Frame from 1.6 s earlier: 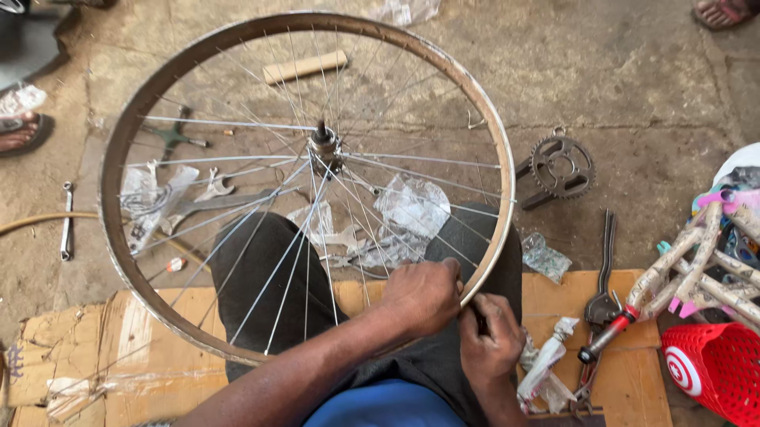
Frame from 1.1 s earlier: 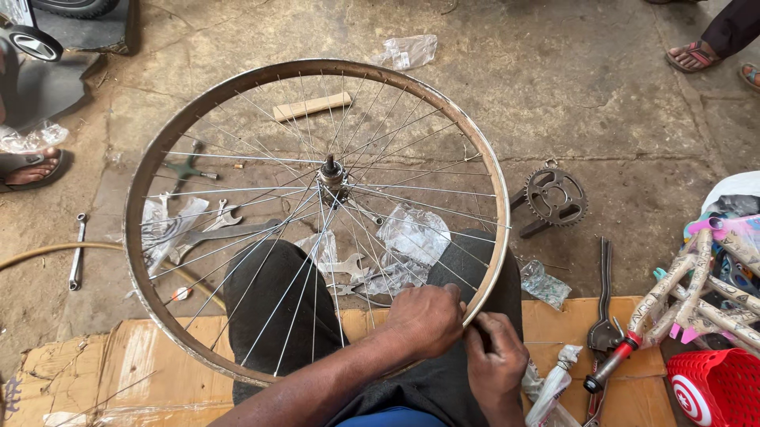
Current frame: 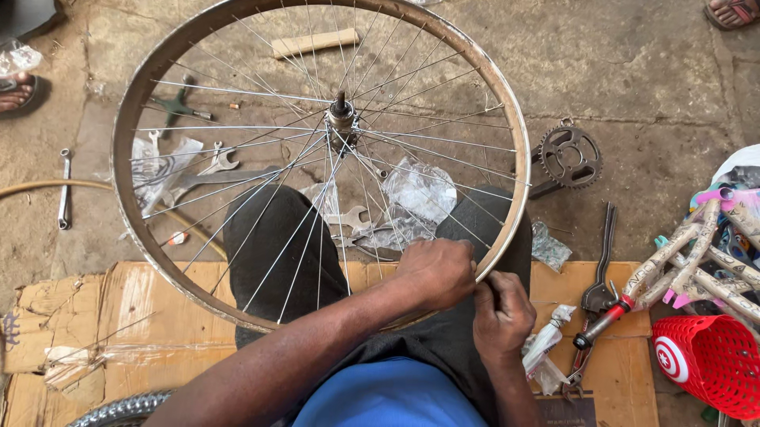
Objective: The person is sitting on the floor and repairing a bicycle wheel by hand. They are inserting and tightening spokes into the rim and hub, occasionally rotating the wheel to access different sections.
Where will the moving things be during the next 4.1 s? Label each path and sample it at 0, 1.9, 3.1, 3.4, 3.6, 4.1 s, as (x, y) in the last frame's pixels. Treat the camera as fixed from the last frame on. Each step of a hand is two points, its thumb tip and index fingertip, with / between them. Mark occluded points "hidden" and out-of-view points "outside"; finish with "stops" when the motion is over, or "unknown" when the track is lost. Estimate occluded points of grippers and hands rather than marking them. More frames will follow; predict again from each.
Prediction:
spoked bicycle wheel: (324, 157) (379, 125) (395, 137) (388, 136) (395, 135) (374, 127)
short bent spoke wire: hidden hidden (535, 236) (534, 246) (537, 245) (525, 252)
left hand: (473, 269)/(458, 267) (341, 153)/(338, 153) (379, 181)/(395, 163) (382, 280)/(399, 272) (431, 281)/(437, 268) (483, 256)/(467, 245)
right hand: (480, 279)/(485, 273) (469, 315)/(478, 315) (528, 253)/(532, 248) (503, 261)/(511, 256) (510, 263)/(518, 261) (576, 263)/(584, 257)

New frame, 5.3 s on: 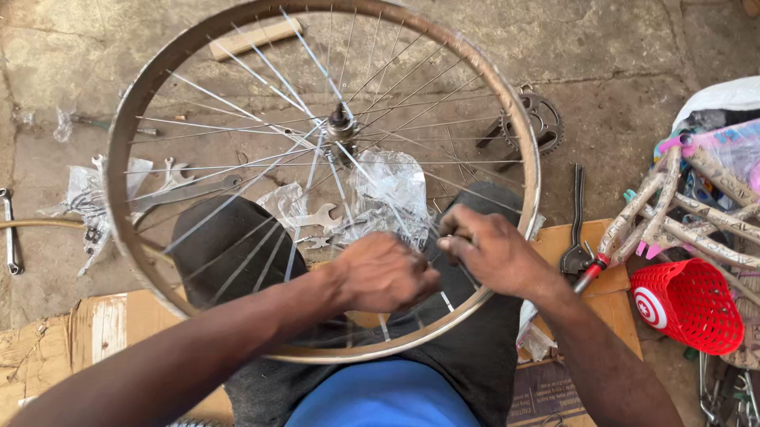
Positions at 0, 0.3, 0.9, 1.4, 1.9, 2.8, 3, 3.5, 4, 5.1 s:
spoked bicycle wheel: (323, 172) (304, 148) (316, 124) (324, 136) (329, 134) (323, 128) (325, 122) (308, 132) (323, 139) (327, 138)
short bent spoke wire: (435, 229) (403, 246) (425, 256) (445, 264) (450, 261) (452, 254) hidden hidden hidden hidden
left hand: (427, 283)/(398, 282) (378, 296)/(363, 284) (417, 273)/(415, 261) (410, 300)/(398, 302) (438, 303)/(418, 304) (438, 290)/(430, 276) (442, 274)/(434, 266) (453, 263)/(453, 260) (475, 251)/(470, 246) (479, 245)/(477, 239)
right hand: (444, 241)/(449, 234) (405, 266)/(412, 254) (455, 250)/(461, 248) (468, 266)/(480, 263) (474, 260)/(487, 256) (503, 256)/(511, 253) (505, 250)/(508, 252) (513, 282)/(518, 273) (492, 274)/(507, 269) (505, 261)/(517, 249)

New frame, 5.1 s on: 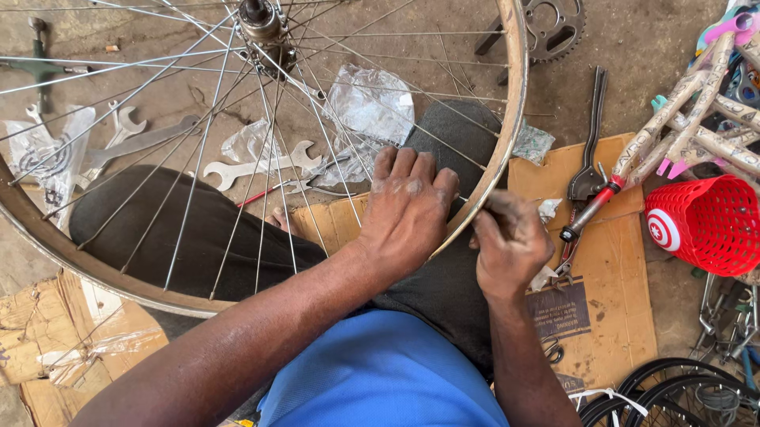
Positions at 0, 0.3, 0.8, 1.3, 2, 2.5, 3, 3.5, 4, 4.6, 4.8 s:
spoked bicycle wheel: (249, 69) (246, 66) (269, 88) (274, 89) (262, 82) (256, 76) (242, 81) (242, 80) (241, 80) (253, 83) (250, 84)
left hand: (444, 195)/(442, 189) (442, 235)/(440, 216) (442, 220)/(429, 219) (443, 220)/(429, 216) (444, 216)/(432, 213) (439, 216)/(428, 214) (447, 229)/(433, 214) (451, 235)/(438, 213) (441, 227)/(430, 210) (437, 210)/(427, 203) (439, 206)/(427, 202)
right hand: (479, 211)/(494, 198) (464, 236)/(480, 237) (453, 234)/(473, 234) (449, 235)/(474, 205) (446, 235)/(462, 242) (451, 229)/(460, 221) (459, 228)/(465, 222) (455, 228)/(465, 219) (453, 227)/(466, 225) (446, 219)/(459, 211) (448, 218)/(458, 211)

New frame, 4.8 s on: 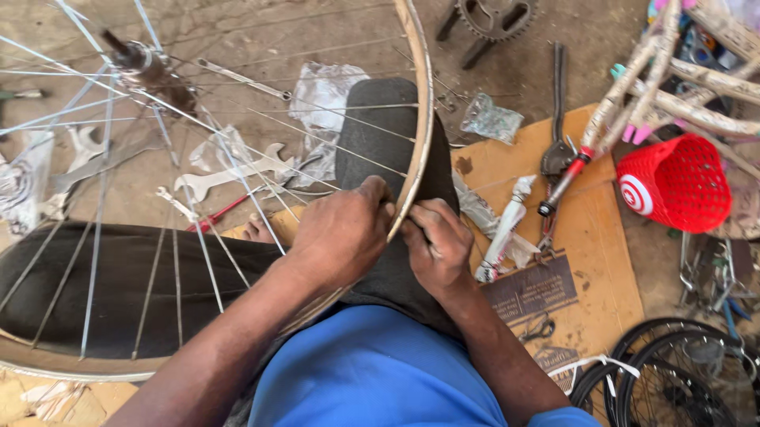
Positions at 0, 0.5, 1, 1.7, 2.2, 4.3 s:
spoked bicycle wheel: (152, 109) (149, 111) (152, 113) (155, 106) (164, 103) (551, 102)
left hand: (389, 206)/(378, 203) (393, 205)/(376, 206) (392, 210)/(383, 207) (392, 212)/(382, 211) (391, 218)/(387, 214) (256, 156)/(252, 126)
right hand: (402, 216)/(410, 209) (402, 218)/(413, 209) (408, 221)/(416, 212) (406, 228)/(414, 217) (413, 227)/(420, 220) (539, 85)/(558, 77)

